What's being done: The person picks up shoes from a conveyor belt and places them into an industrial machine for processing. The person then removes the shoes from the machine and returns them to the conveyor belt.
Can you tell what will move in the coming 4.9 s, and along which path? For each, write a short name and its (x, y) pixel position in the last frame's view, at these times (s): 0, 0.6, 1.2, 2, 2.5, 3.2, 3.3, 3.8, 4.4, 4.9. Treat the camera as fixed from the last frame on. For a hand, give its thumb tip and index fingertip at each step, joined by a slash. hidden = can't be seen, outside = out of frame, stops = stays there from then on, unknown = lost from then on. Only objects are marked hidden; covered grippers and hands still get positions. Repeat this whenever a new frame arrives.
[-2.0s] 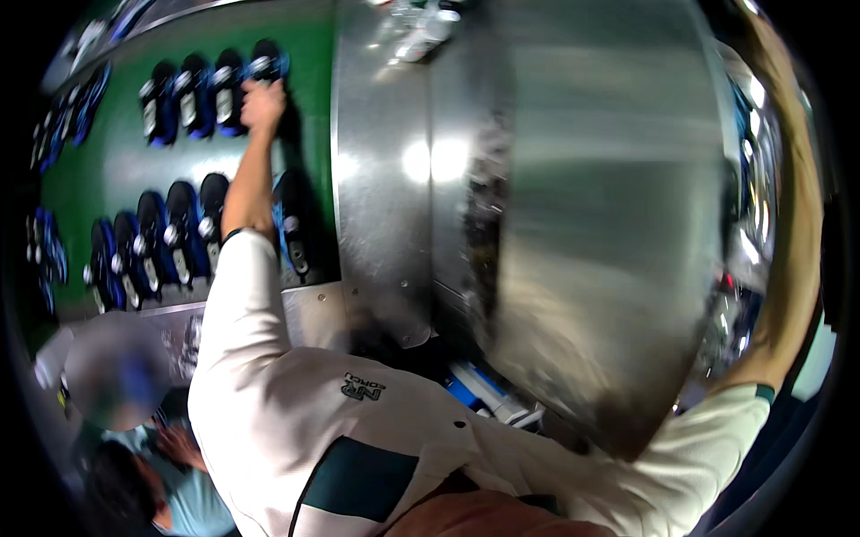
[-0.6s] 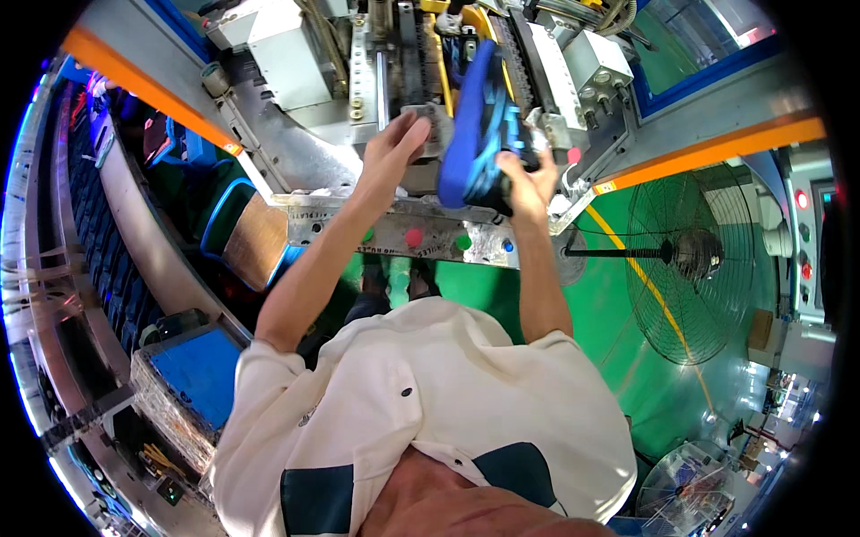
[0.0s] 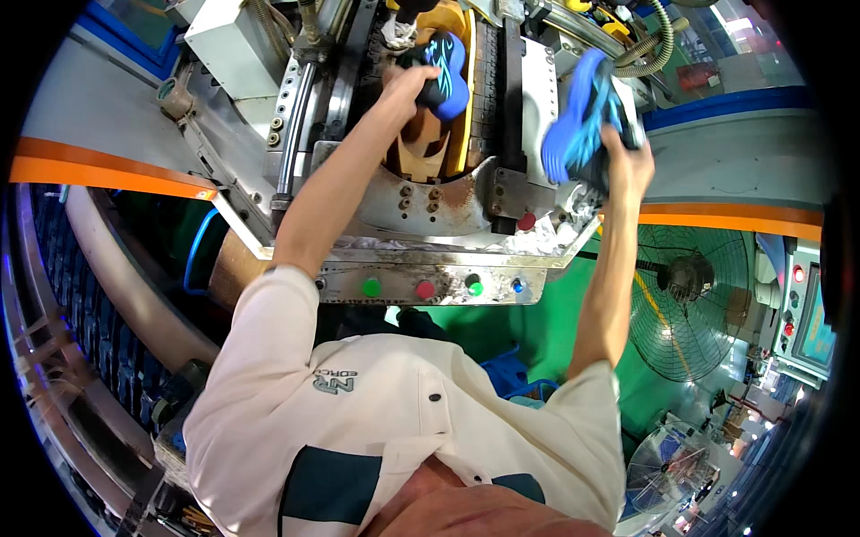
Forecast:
black and blue sneaker: (587, 121) (422, 69) (418, 120) (418, 120) (418, 120) (418, 120) (418, 120) (418, 120) (464, 73) (251, 302)
black and blue sneaker: (441, 74) (238, 376) (338, 463) (318, 475) (324, 478) stops
black and blue sneaker: hidden hidden hidden outside outside (307, 478) (367, 423) (602, 213) (606, 147) (446, 71)
left hand: (438, 74)/(424, 72) (255, 408)/(244, 391) (349, 460)/(349, 454) (319, 462)/(328, 473) (329, 478)/(334, 490) (292, 454)/(301, 415) (349, 403)/(344, 353) (552, 170)/(519, 139) (465, 76)/(451, 73) (259, 366)/(245, 335)
right hand: (602, 127)/(612, 121) (418, 54)/(449, 36) (317, 252)/(306, 250) outside unknown

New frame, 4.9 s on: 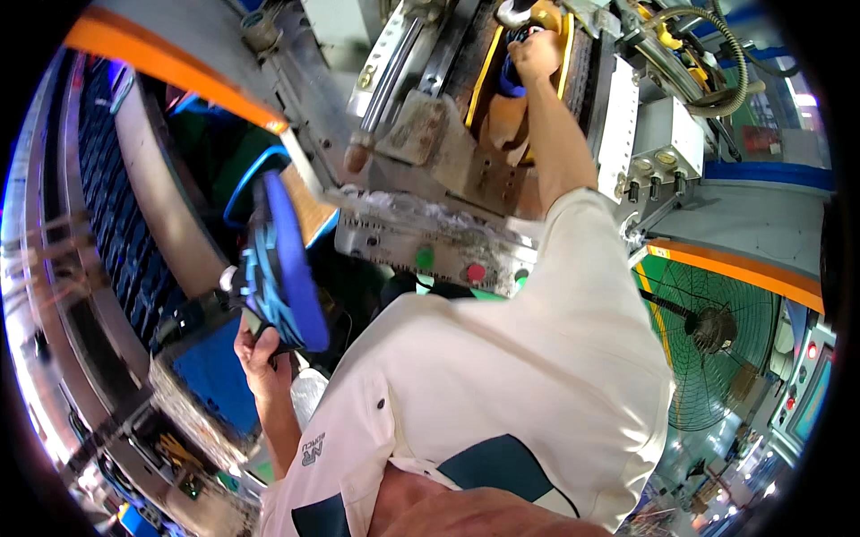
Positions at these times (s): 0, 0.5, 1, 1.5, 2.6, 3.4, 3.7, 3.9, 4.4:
black and blue sneaker: (278, 264) (333, 371) (313, 432) (291, 423) (283, 436) stops
black and blue sneaker: (516, 67) (514, 88) (514, 88) (514, 88) (514, 88) (514, 88) (573, 86) (551, 70) (432, 197)
black and blue sneaker: hidden hidden hidden hidden (138, 432) (577, 210) (656, 258) (667, 268) (554, 74)
left hand: (274, 331)/(266, 297) (339, 393)/(338, 383) (320, 433)/(321, 432) (300, 409)/(307, 425) (282, 483)/(251, 449) (576, 273)/(560, 225) (582, 101)/(552, 86) (558, 89)/(533, 68) (394, 238)/(388, 206)
right hand: (507, 47)/(533, 42) (392, 219)/(382, 212) (207, 281)/(202, 277) (126, 498)/(112, 491) (177, 524)/(146, 534) (591, 265)/(610, 235) (656, 283)/(677, 267) (664, 288)/(686, 276) (567, 61)/(590, 63)

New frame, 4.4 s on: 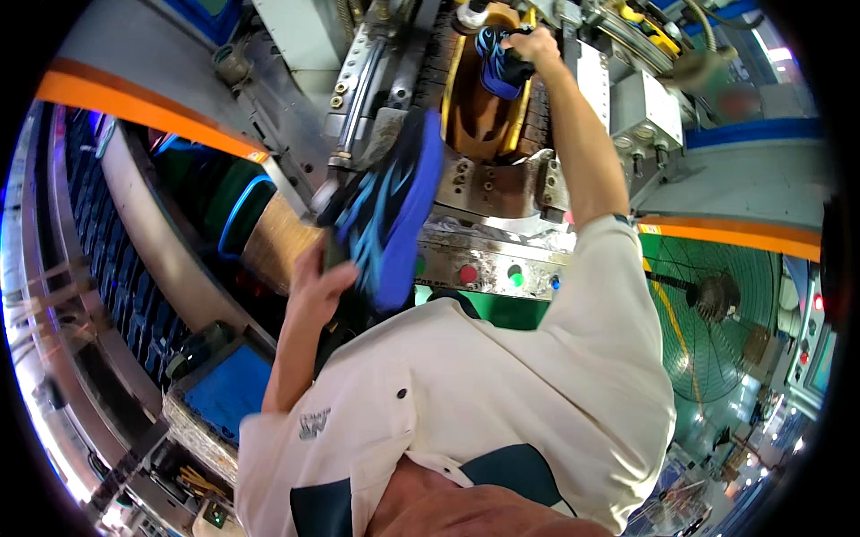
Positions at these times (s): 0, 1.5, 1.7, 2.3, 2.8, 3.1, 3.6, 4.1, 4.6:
black and blue sneaker: (383, 215) hidden (293, 438) (284, 433) (278, 428) stops
black and blue sneaker: (504, 60) hidden hidden hidden hidden hidden (595, 100) (516, 57) (339, 231)
black and blue sneaker: hidden hidden hidden hidden (178, 521) (312, 381) (622, 217) (658, 237) (512, 57)
left hand: (348, 263)/(342, 231) (289, 401)/(291, 401) (296, 439)/(295, 459) (303, 416)/(303, 416) (293, 487)/(290, 470) (332, 459)/(284, 402) (565, 179)/(544, 146) (515, 68)/(489, 54) (318, 303)/(305, 266)
right hand: (510, 45)/(536, 42) outside outside unknown

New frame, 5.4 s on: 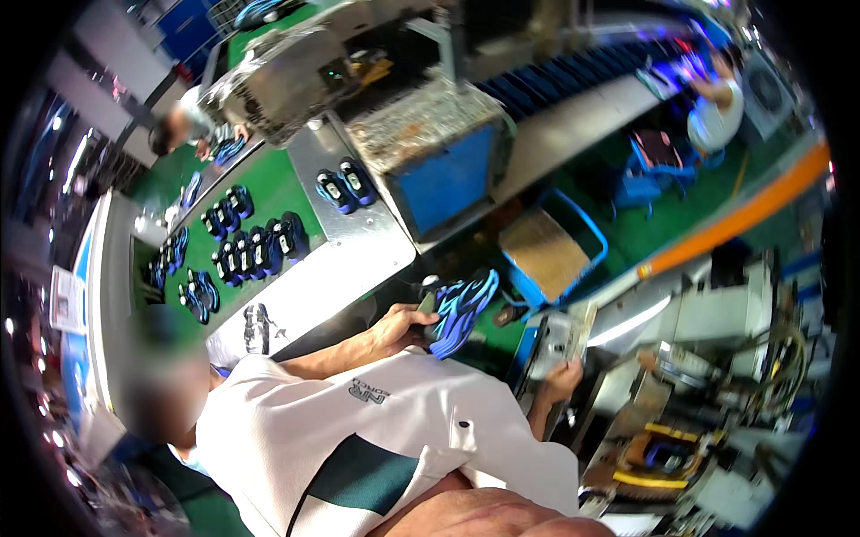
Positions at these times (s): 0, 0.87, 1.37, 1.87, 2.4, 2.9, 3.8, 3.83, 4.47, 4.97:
black and blue sneaker: (457, 311) (288, 190) (283, 165) stops
black and blue sneaker: (668, 454) (668, 454) (668, 454) (668, 454) (668, 454) (668, 454) (606, 364) (605, 343) (557, 303) (557, 311)
black and blue sneaker: hidden hidden hidden (368, 3) (554, 353) outside (653, 470) (651, 469) (676, 492) (676, 492)
left hand: (432, 315)/(436, 315) (291, 189)/(289, 197) (296, 187)/(291, 190) (327, 179)/(359, 201) (538, 344)/(571, 318) (602, 517)/(619, 496) (598, 349)/(609, 333) (592, 335)/(604, 318) (534, 298)/(531, 297) (539, 314)/(540, 303)
right hand: (568, 362)/(574, 355) (262, 19)/(241, 13) unknown

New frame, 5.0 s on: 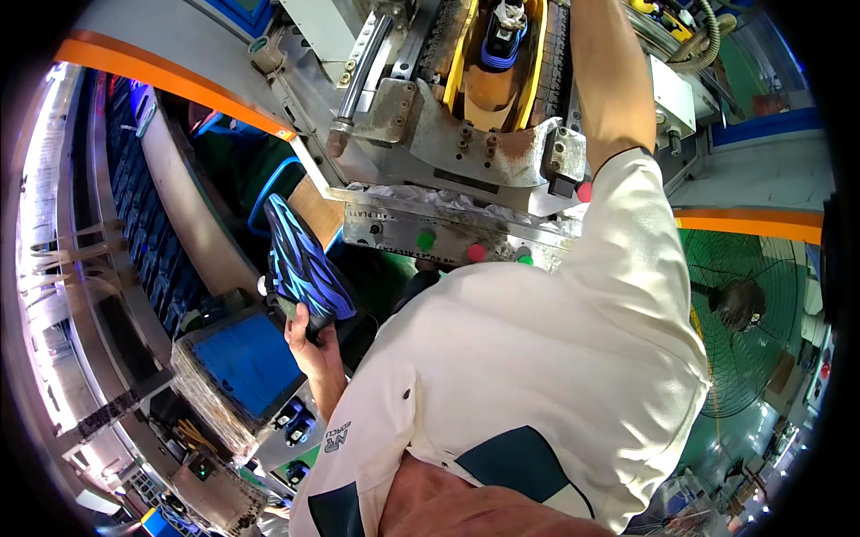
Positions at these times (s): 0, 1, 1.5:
black and blue sneaker: (306, 268) (320, 445) (314, 486)
left hand: (299, 311)/(298, 298) (337, 438)/(339, 434) (318, 477)/(325, 475)

